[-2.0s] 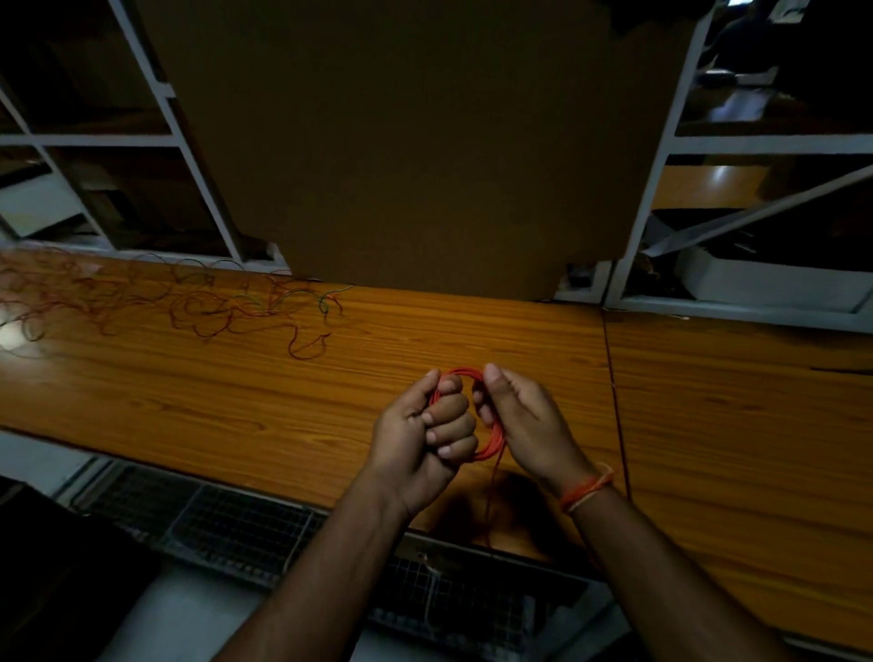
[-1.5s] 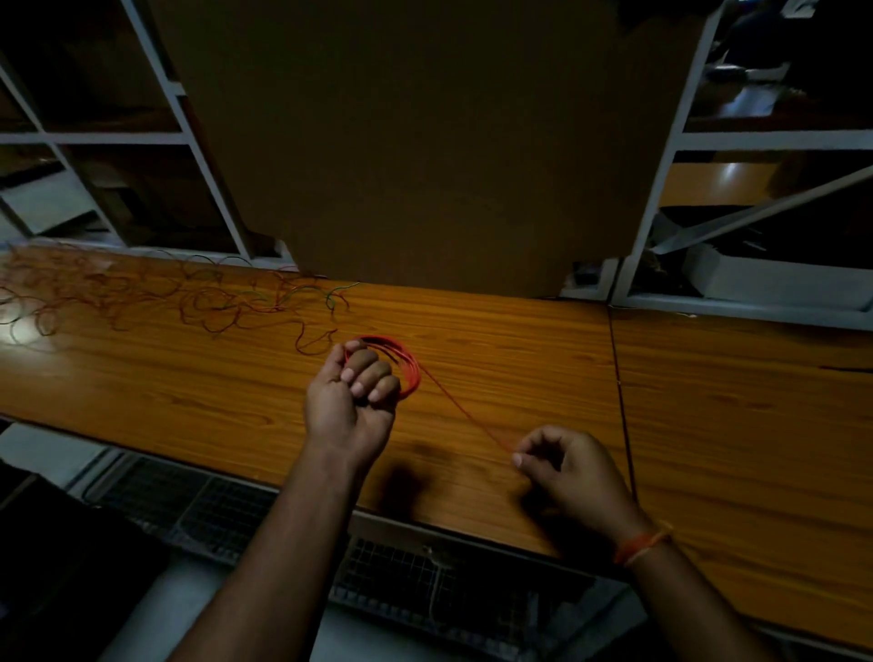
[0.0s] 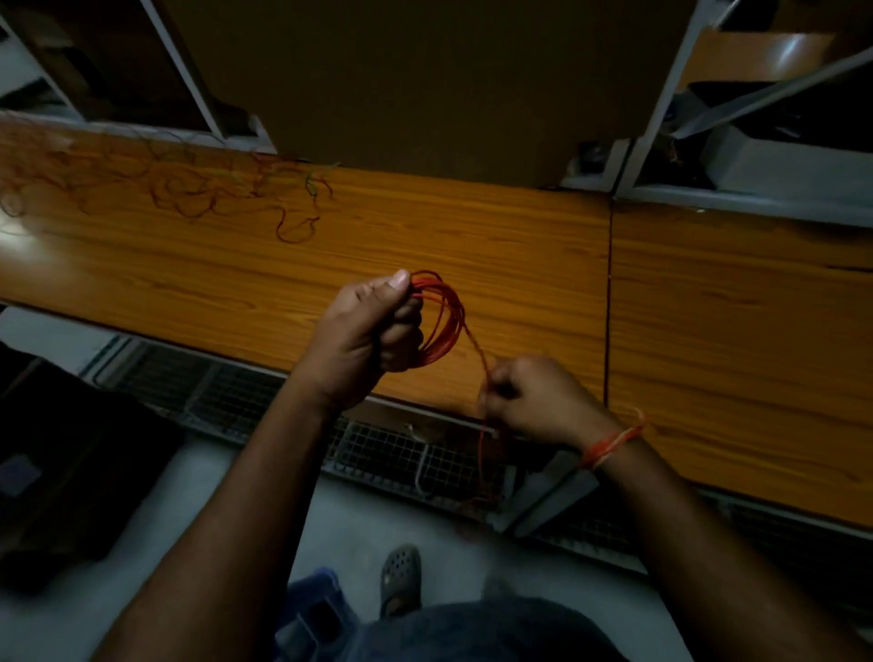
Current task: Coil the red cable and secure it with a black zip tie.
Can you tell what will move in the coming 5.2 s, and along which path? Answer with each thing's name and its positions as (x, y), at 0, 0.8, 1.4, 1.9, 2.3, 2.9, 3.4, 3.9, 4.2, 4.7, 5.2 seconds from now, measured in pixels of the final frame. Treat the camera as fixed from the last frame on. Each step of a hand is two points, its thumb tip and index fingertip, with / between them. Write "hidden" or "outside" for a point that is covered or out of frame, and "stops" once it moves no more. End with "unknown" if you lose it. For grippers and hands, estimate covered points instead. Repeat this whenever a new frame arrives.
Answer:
red cable: (442, 319) (463, 385) (488, 423) (770, 556) (863, 551) (775, 494) (611, 401) (681, 443) (704, 476) (705, 489) (583, 407)
left hand: (406, 277)/(397, 318) (427, 339)/(429, 393) (425, 363)/(448, 394) (745, 458)/(773, 539) (863, 478)/outside (725, 412)/(762, 467) (540, 347)/(569, 373) (651, 392)/(663, 439) (687, 402)/(705, 457) (670, 415)/(711, 471) (511, 356)/(542, 379)
right hand: (480, 392)/(488, 407) (520, 420)/(513, 439) (611, 540)/(601, 541) (837, 543)/(838, 536) (864, 462)/(836, 438) (805, 400)/(757, 458) (743, 489)/(747, 501) (733, 457)/(739, 448) (707, 403)/(705, 374) (737, 394)/(705, 459) (722, 490)/(723, 495)

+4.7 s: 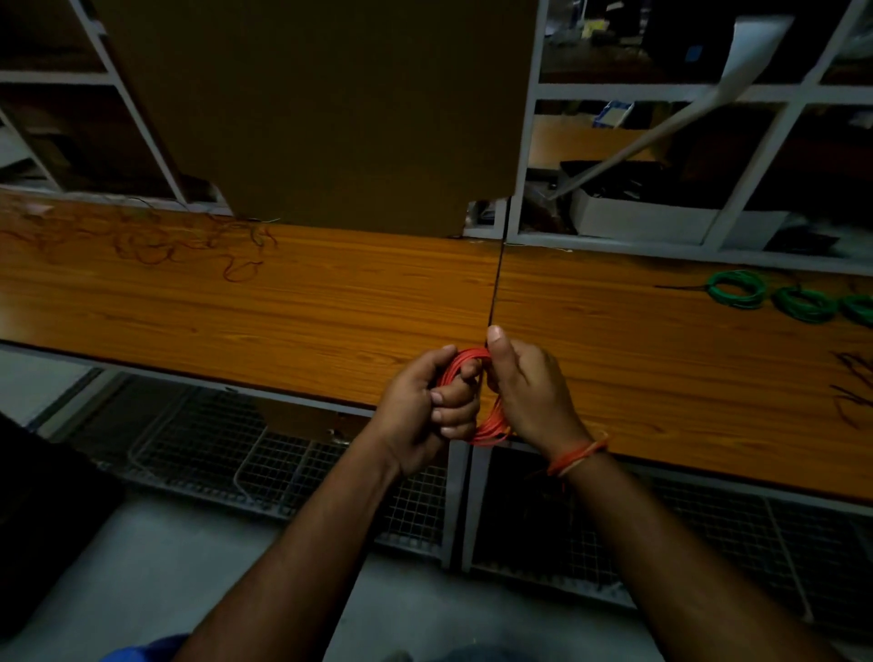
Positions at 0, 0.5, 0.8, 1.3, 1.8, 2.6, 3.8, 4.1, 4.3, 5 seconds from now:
red cable: (480, 396) (415, 358) (408, 373) (452, 377) (471, 391) (420, 361) (482, 409) (458, 382) (446, 368) (433, 373)
left hand: (456, 348)/(470, 374) (365, 325)/(378, 334) (381, 329)/(403, 340) (429, 338)/(466, 381) (440, 344)/(458, 375) (370, 325)/(392, 334) (455, 361)/(459, 400) (407, 342)/(421, 366) (395, 333)/(410, 350) (407, 337)/(430, 362)
right hand: (492, 329)/(490, 383) (521, 416)/(519, 418) (486, 426)/(479, 431) (474, 344)/(465, 334) (489, 345)/(459, 364) (499, 447)/(505, 456) (491, 353)/(489, 362) (514, 382)/(513, 376) (481, 441)/(472, 444) (459, 430)/(474, 446)

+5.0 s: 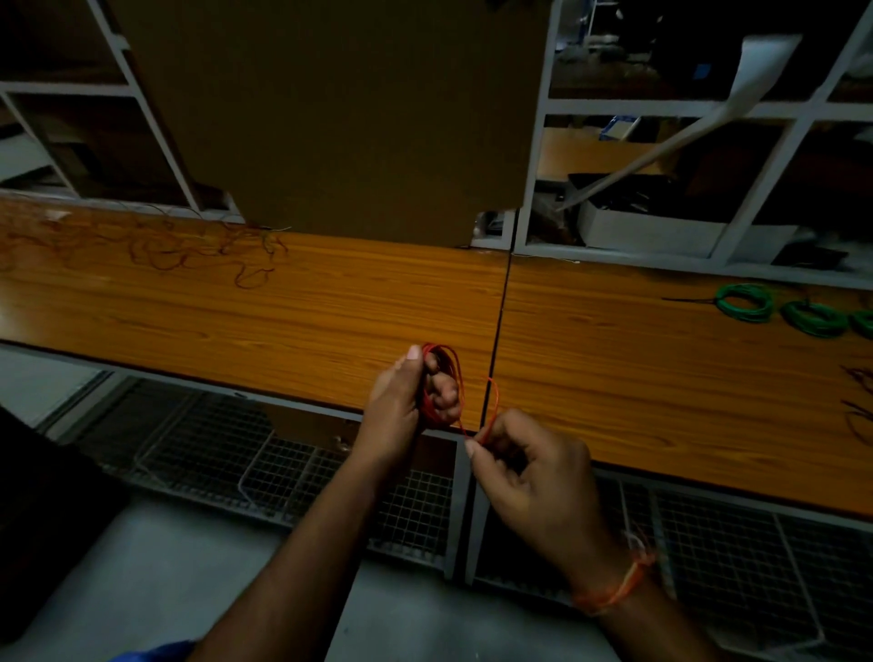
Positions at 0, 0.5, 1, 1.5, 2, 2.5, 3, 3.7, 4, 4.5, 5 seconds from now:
red cable: (445, 382) (452, 369) (421, 368) (412, 372) (459, 376) (611, 351) (719, 354) (783, 395) (779, 395) (773, 395) (766, 392)
black zip tie: hidden hidden hidden hidden outside outside outside outside outside outside (857, 378)
left hand: (419, 347)/(441, 371) (427, 358)/(449, 392) (403, 346)/(427, 400) (400, 343)/(403, 383) (453, 344)/(448, 376) (603, 315)/(593, 333) (707, 321)/(707, 337) (775, 359)/(768, 365) (771, 358)/(767, 364) (761, 358)/(756, 364) (759, 355)/(748, 362)
right hand: (470, 440)/(485, 456) (444, 402)/(452, 414) (431, 357)/(432, 371) (421, 348)/(410, 314) (468, 347)/(463, 344) (626, 325)/(615, 322) (761, 326)/(732, 342) outside/(872, 417) outside outside (848, 386)/(839, 387)

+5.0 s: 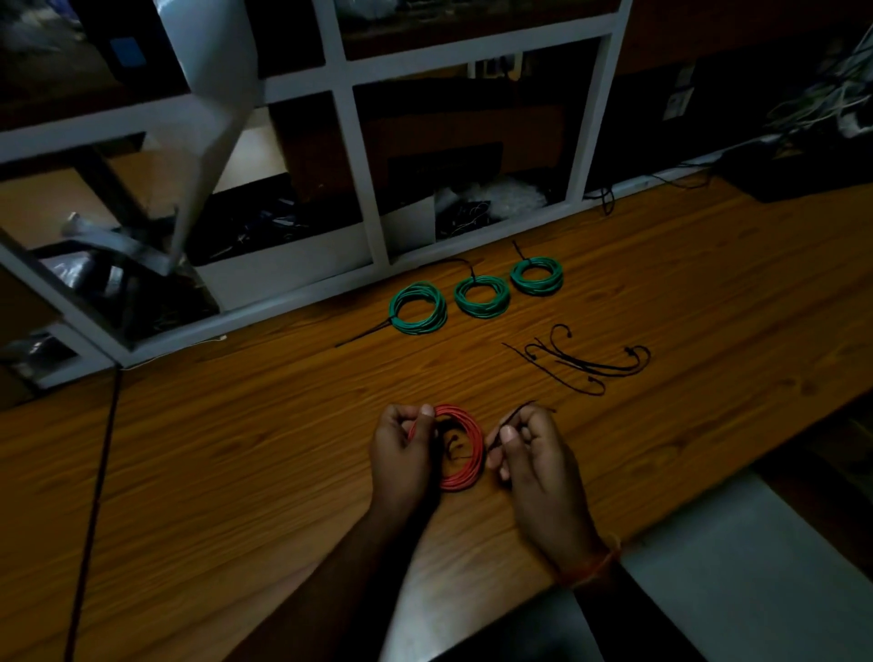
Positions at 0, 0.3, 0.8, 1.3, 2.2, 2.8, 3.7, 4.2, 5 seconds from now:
red cable: (453, 448) (449, 444) (444, 450) (447, 457) (454, 466) (456, 470) (454, 473) (454, 480) (460, 478)
black zip tie: (507, 416) (470, 420) (461, 416) (443, 403) (445, 402) (446, 399) (446, 401) stops
left hand: (428, 405)/(424, 416) (417, 407)/(416, 419) (425, 406)/(430, 423) (432, 400)/(439, 422) (441, 402)/(443, 432) (444, 405)/(446, 434) (444, 406)/(446, 432) (449, 406)/(452, 430) (448, 413)/(457, 429)
right hand: (505, 427)/(497, 437) (476, 429)/(467, 427) (468, 426)/(457, 432) (463, 416)/(457, 404) (457, 396)/(459, 398) (458, 396)/(452, 392) (457, 398)/(454, 397) (450, 406)/(454, 409) (455, 363)/(448, 372)

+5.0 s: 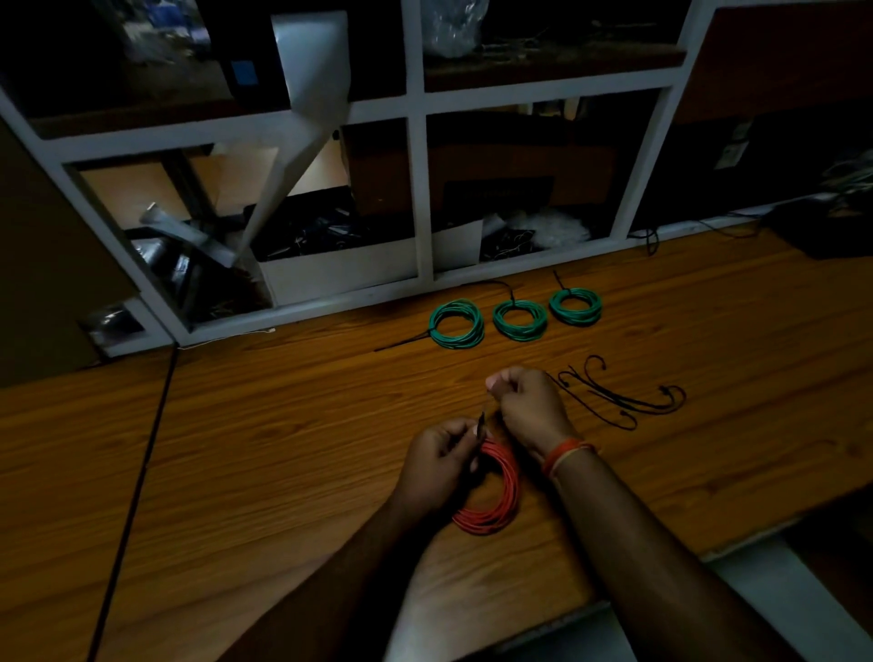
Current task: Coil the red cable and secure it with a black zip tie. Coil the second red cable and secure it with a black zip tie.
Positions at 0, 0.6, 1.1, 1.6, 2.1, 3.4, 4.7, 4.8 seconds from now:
red cable: (490, 489) (488, 489) (489, 474) (457, 438) (404, 359) (370, 350) stops
black zip tie: (483, 418) (485, 385) (479, 375) (410, 355) (359, 299) (341, 312) stops
left hand: (480, 426)/(486, 444) (482, 422)/(473, 456) (478, 420)/(491, 440) (433, 396)/(450, 396) (381, 330)/(391, 319) (35, 432)/(28, 408) outside outside
right hand: (491, 379)/(484, 387) (496, 330)/(489, 339) (495, 304)/(487, 310) (473, 398)/(466, 389) (416, 347)/(416, 335) (107, 411)/(96, 406) outside outside

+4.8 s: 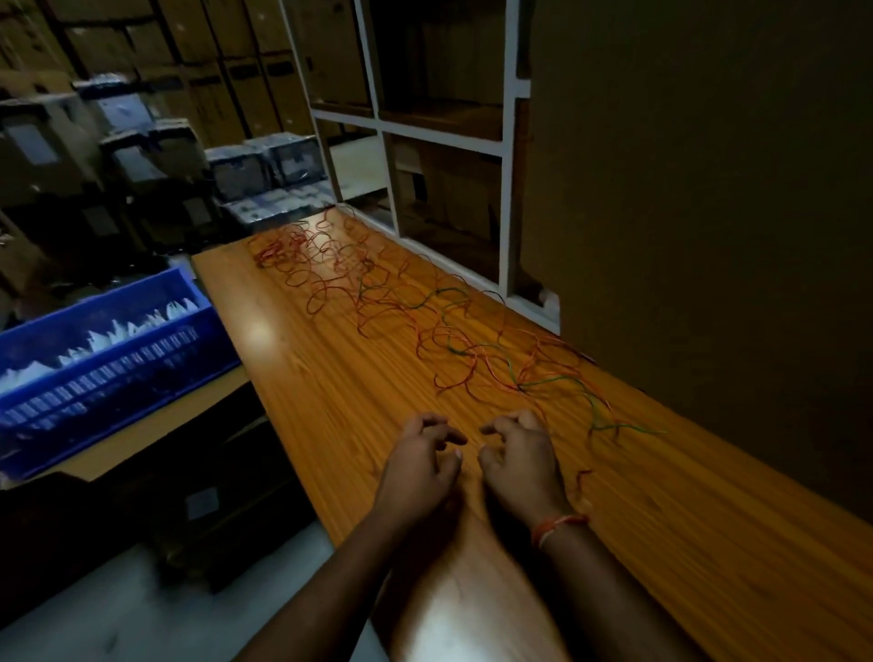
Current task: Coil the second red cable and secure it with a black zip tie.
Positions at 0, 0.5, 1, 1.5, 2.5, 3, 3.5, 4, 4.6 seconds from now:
red cable: (389, 328) (401, 327) (345, 328) (360, 440) hidden hidden hidden hidden hidden
left hand: (458, 454)/(465, 440) (441, 395)/(447, 385) (403, 375)/(414, 353) (399, 434)/(405, 426) outside outside outside outside unknown
right hand: (486, 448)/(481, 431) (480, 423)/(471, 408) (440, 412)/(430, 427) (520, 547)/(494, 549) outside outside outside unknown

